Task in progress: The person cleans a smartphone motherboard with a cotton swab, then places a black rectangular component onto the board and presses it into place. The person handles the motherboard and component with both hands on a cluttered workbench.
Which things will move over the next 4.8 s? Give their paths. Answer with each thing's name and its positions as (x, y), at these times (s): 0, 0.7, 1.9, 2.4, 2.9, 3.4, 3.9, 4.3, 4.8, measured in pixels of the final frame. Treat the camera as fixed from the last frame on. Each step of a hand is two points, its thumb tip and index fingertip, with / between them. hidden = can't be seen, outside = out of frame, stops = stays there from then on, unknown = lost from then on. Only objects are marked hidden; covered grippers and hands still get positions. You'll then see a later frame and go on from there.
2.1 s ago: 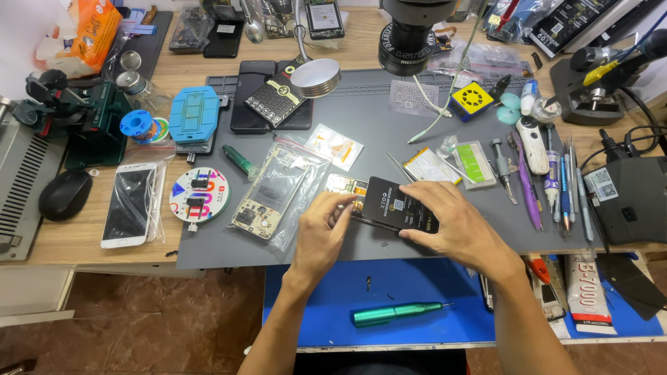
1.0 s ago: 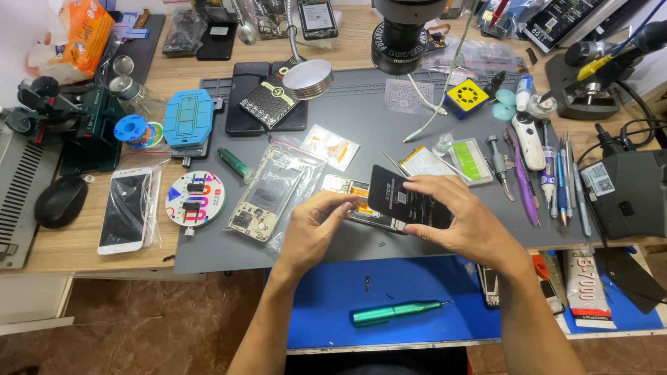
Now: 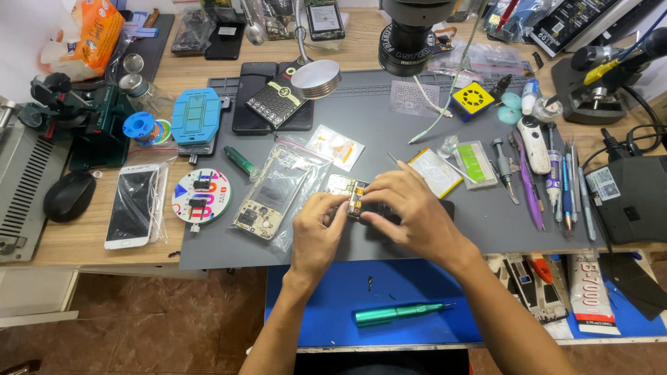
opened smartphone frame with motherboard: (359, 198) (347, 190) (345, 198) stops
left hand: (347, 204)/(351, 198) (336, 200)/(339, 188) (324, 201)/(329, 188) stops
right hand: (365, 217)/(365, 199) (350, 211)/(349, 205) (356, 203)/(352, 199) (356, 209)/(352, 206) stops

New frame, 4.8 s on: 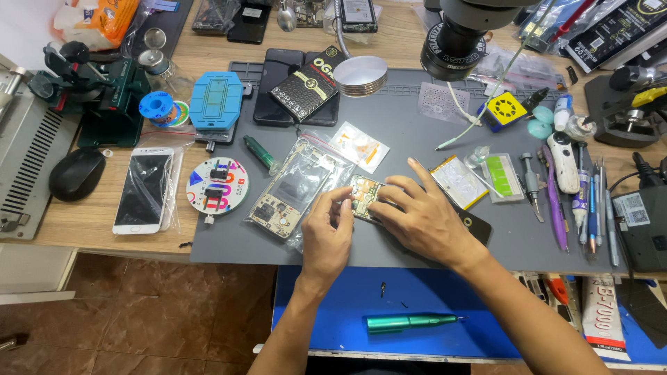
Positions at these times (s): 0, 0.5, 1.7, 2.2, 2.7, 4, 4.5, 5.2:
opened smartphone frame with motherboard: (367, 198) (387, 205) (382, 203) (368, 197) (366, 200) (367, 183) (359, 180) (371, 183)
black replacement screen with printed film: (474, 226) (474, 226) (429, 217) (417, 215) (415, 219) (410, 204) (401, 198) (406, 232)
left hand: (344, 200)/(350, 189) (340, 205)/(355, 192) (353, 226)/(368, 211) (354, 225)/(368, 209) (345, 204)/(342, 176) (404, 223)/(381, 152) (377, 201)/(388, 168) (392, 238)/(392, 164)
right hand: (378, 213)/(373, 208) (401, 201)/(398, 182) (429, 246)/(439, 198) (418, 242)/(423, 194) (417, 240)/(420, 193) (400, 241)/(414, 189) (391, 233)/(411, 192) (440, 224)/(431, 201)

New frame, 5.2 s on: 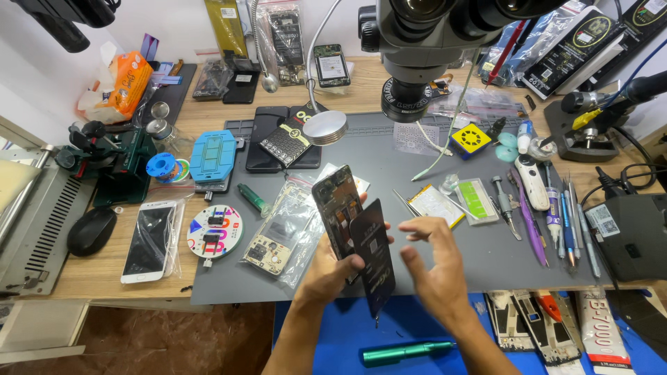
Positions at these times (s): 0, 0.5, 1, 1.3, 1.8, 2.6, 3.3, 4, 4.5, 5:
opened smartphone frame with motherboard: (342, 217) (367, 254) (370, 258) (371, 257) (373, 259) (374, 259) (336, 219) (329, 230) (315, 228) (316, 229)
black replacement screen with printed film: (372, 257) (376, 308) (378, 307) (380, 305) (383, 303) (385, 302) (371, 240) (367, 239) (356, 241) (358, 240)
left hand: (359, 263)/(363, 198) (346, 323)/(400, 268) (351, 323)/(400, 272) (353, 322)/(399, 270) (362, 324)/(403, 266) (367, 320)/(403, 272) (377, 253)/(356, 204) (368, 251)/(364, 217) (354, 259)/(348, 211) (359, 260)/(351, 214)
right hand: (406, 248)/(401, 228) (382, 261)/(375, 233) (383, 256)/(377, 242) (384, 255)/(378, 242) (385, 254)/(385, 245) (385, 252)/(385, 244) (366, 293)/(383, 221) (373, 280)/(376, 223) (438, 225)/(455, 207) (439, 212)/(450, 203)

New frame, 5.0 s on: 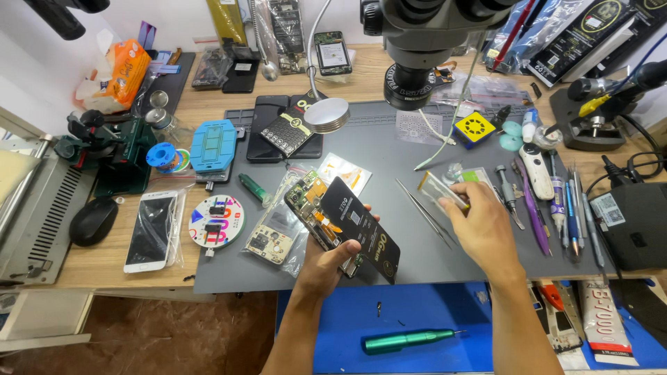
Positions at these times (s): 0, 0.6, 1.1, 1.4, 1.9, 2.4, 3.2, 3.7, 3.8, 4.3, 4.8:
opened smartphone frame with motherboard: (318, 219) (303, 218) (311, 219) (317, 220) (321, 222) (335, 227) (338, 226) (343, 228) (343, 229) (336, 227) (337, 231)
black replacement screen with printed film: (361, 229) (342, 206) (357, 215) (368, 218) (366, 218) (378, 225) (385, 228) (389, 232) (388, 232) (387, 232) (382, 252)
silver phone battery with yellow edges: (442, 195) (454, 249) (389, 258) (381, 255) (373, 261) hidden hidden hidden hidden hidden hidden
left hand: (361, 249)/(353, 203) (339, 210)/(330, 189) (360, 221)/(347, 198) (371, 228)/(359, 204) (369, 227)/(354, 204) (383, 233)/(365, 207) (390, 242)/(373, 212) (393, 248)/(379, 215) (393, 248)/(379, 216) (387, 246)/(378, 214) (381, 268)/(371, 214)
right hand: (442, 201)/(453, 192) (484, 251)/(444, 232) (389, 277)/(394, 242) (379, 275)/(406, 223) (380, 282)/(376, 251) (383, 270)/(384, 243) (377, 267)/(383, 248) (378, 270)/(379, 251) (377, 269)/(377, 251) (378, 273)/(370, 249) (439, 296)/(438, 256)

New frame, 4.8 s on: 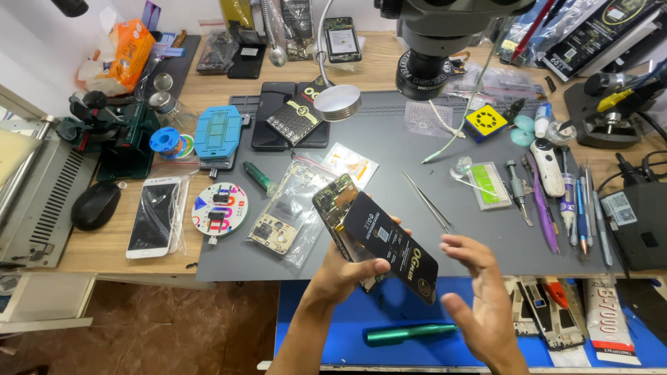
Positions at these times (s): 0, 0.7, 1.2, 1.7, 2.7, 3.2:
opened smartphone frame with motherboard: (345, 224) (353, 226) (377, 254) (377, 253) (378, 250) (375, 244)
black replacement screen with printed film: (391, 247) (389, 274) (394, 310) (394, 308) (393, 305) (394, 297)
left hand: (389, 263)/(381, 208) (368, 278)/(381, 207) (370, 313)/(415, 270) (373, 312)/(415, 271) (380, 306)/(413, 269) (381, 293)/(409, 247)
right hand: (448, 294)/(447, 253) (396, 324)/(418, 280) (409, 243)/(403, 228) (397, 243)/(404, 233) (395, 236)/(407, 233) (394, 228)/(395, 194)

